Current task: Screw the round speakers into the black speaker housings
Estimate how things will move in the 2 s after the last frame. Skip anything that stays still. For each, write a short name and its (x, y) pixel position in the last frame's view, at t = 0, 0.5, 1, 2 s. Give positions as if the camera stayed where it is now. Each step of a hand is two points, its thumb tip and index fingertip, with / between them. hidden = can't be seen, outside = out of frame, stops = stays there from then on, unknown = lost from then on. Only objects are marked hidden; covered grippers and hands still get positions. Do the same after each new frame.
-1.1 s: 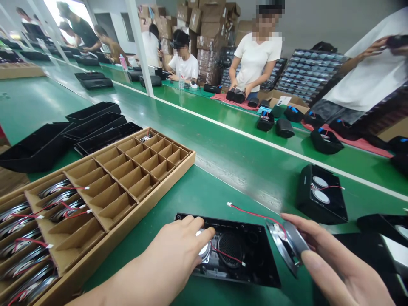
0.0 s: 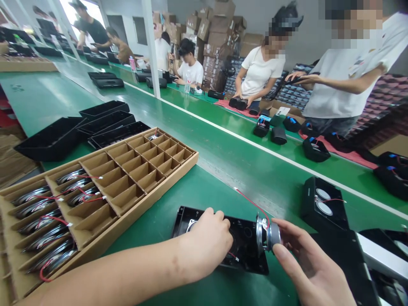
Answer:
round silver speaker with red wire: (267, 234) (274, 228) (228, 241) (230, 244)
round silver speaker with red wire: (192, 227) (196, 231) (200, 236) (200, 236)
black speaker housing: (231, 243) (231, 243) (215, 236) (214, 234)
left hand: (213, 253)/(215, 251) (209, 245)/(213, 242) (196, 234)/(197, 239) (204, 244)/(205, 235)
right hand: (275, 245)/(273, 226) (279, 238)/(277, 219) (232, 247)/(229, 228) (231, 249)/(231, 229)

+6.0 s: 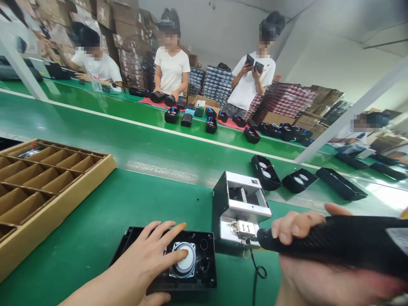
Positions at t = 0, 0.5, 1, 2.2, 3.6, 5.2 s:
black speaker housing: (169, 263) (167, 263) (171, 269) (170, 267) (176, 273) hidden
black electric screwdriver: (341, 242) (321, 216) hidden (239, 212) (351, 234) hidden
left hand: (158, 289)/(190, 257) (151, 283)/(189, 262) (152, 298)/(189, 268) (160, 294)/(189, 265) (154, 293)/(189, 277) unknown
right hand: (407, 271)/(321, 201) (358, 238)/(285, 198) unknown

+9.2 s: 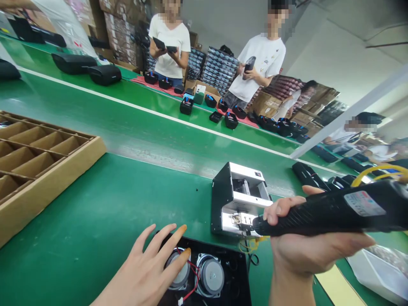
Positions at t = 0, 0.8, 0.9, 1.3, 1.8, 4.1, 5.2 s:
black electric screwdriver: (335, 212) (285, 214) (280, 214) (252, 216) (242, 215) (334, 227) (339, 220)
left hand: (167, 285)/(187, 254) (174, 304)/(180, 267) (171, 305)/(181, 267) (167, 304)/(185, 268) (172, 305)/(185, 271) (163, 274)/(176, 238) (166, 275)/(168, 241)

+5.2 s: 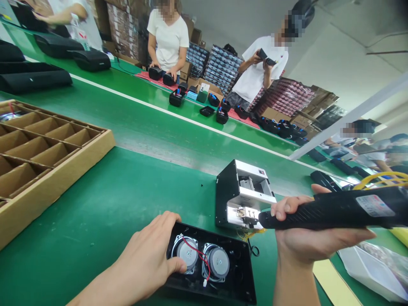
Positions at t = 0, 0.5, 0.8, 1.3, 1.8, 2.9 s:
black speaker housing: (207, 264) (205, 264) (206, 264) (197, 270) (197, 266) (198, 266)
black electric screwdriver: (338, 211) (340, 220) (308, 216) (229, 205) (213, 195) (207, 191)
left hand: (176, 260)/(177, 231) (176, 260)/(178, 232) (182, 265)/(179, 231) (187, 268)/(176, 234) stops

